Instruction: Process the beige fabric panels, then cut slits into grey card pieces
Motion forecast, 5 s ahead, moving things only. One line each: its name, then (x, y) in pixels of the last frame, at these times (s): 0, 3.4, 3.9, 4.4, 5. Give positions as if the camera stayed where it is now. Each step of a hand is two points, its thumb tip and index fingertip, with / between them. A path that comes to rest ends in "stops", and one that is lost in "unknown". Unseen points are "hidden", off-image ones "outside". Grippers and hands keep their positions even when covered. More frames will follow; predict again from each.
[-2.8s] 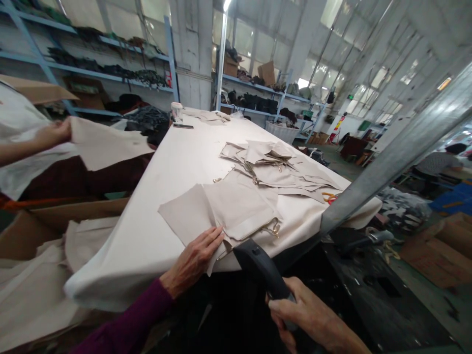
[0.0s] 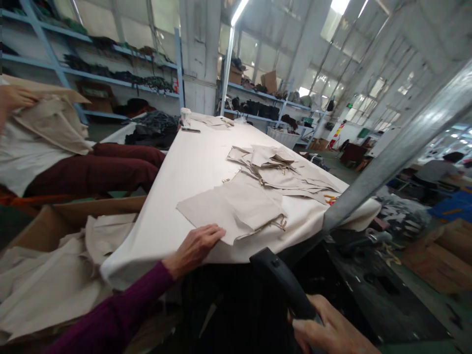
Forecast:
black handheld suction nozzle with hose: (284, 280) hidden (265, 322) (272, 315) (360, 281)
beige fabric bag panel with clasp: (230, 210) (214, 246) (243, 312) (252, 319) (260, 219)
left hand: (219, 236)/(227, 234) (211, 182)/(209, 190) (208, 258)/(202, 276) (225, 266)/(220, 285) (224, 161)/(219, 175)

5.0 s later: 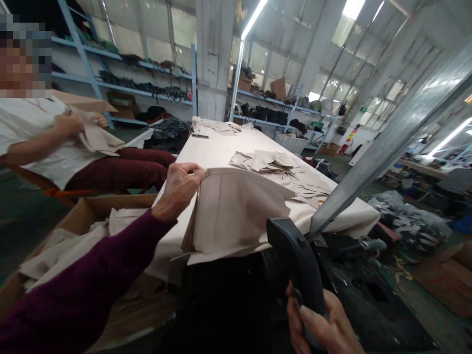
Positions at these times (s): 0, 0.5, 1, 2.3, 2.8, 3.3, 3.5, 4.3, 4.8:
black handheld suction nozzle with hose: (299, 261) hidden hidden (238, 230) (227, 233) (226, 235) (245, 228) (253, 204) (287, 211)
beige fabric bag panel with clasp: (235, 212) (246, 180) (222, 200) (220, 199) (218, 199) (219, 198) (219, 201) (220, 203) (222, 148)
left hand: (208, 169)/(206, 179) (225, 210)/(233, 211) (212, 220)/(213, 213) (202, 223)/(211, 222) (199, 224)/(209, 213) (200, 224)/(209, 213) (201, 225)/(210, 215) (215, 207)/(219, 210) (209, 145)/(214, 143)

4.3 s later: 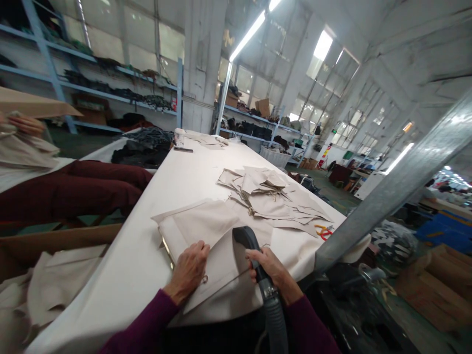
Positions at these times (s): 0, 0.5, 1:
black handheld suction nozzle with hose: (253, 251) (304, 270) (292, 321)
beige fabric bag panel with clasp: (208, 246) (214, 178) (238, 244)
left hand: (201, 254)/(206, 257) (196, 174)/(203, 171) (220, 278)/(224, 275)
right hand: (247, 251)/(249, 259) (301, 281)/(299, 291) outside

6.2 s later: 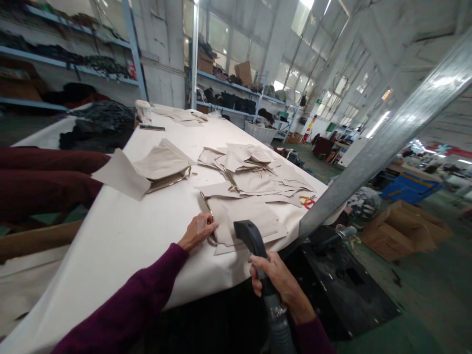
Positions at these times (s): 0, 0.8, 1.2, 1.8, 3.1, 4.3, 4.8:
black handheld suction nozzle with hose: (255, 246) (260, 255) (241, 243) (227, 233) (250, 234) (243, 250) (242, 270)
beige fabric bag panel with clasp: (243, 216) (243, 233) (245, 229) (249, 228) (255, 236) (254, 252) (230, 296)
left hand: (217, 223)/(211, 227) (206, 220)/(202, 223) (206, 212)/(202, 220) (208, 212)/(200, 221) (204, 220)/(206, 222) (224, 240)/(225, 237) (221, 265)/(225, 255)
right hand: (251, 258)/(252, 264) (258, 272)/(260, 278) (240, 258)/(243, 262) (224, 243)/(226, 254) (245, 245)/(247, 256) (243, 270)/(244, 280) (243, 296)/(241, 299)

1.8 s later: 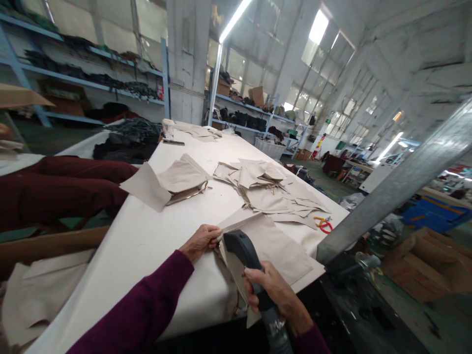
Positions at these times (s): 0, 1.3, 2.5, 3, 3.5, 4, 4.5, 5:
black handheld suction nozzle with hose: (247, 256) (271, 259) (269, 278) (269, 302) (281, 324) (285, 338) (303, 326) (274, 352)
beige fabric bag panel with clasp: (267, 251) (273, 260) (275, 280) (252, 330) (253, 347) outside outside outside
left hand: (226, 230)/(217, 239) (221, 238)/(222, 240) (245, 263)/(245, 259) (243, 292)/(246, 281) (246, 308)/(247, 292) (249, 331)/(253, 315) (244, 330)/(243, 305) (233, 332)/(232, 310)
right hand: (245, 267)/(246, 279) (267, 271)/(268, 283) (271, 302)/(269, 314) (274, 335)/(268, 337) outside outside outside outside

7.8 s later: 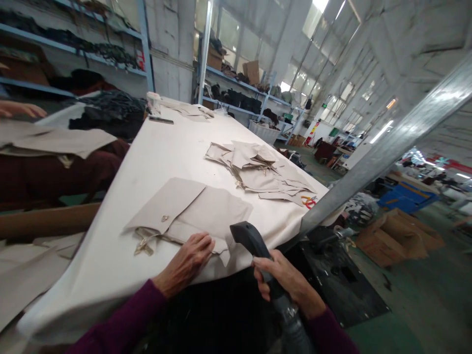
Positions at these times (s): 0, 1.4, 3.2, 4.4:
black handheld suction nozzle with hose: (256, 248) (200, 230) (266, 222) (204, 184)
beige fabric bag panel with clasp: (192, 216) (192, 209) (207, 218) (186, 218)
left hand: (211, 251)/(218, 249) (160, 217)/(166, 222) (210, 216)/(213, 214) (209, 220)/(212, 213)
right hand: (253, 257)/(254, 267) (202, 247)/(207, 246) (264, 224)/(265, 232) (200, 185)/(203, 191)

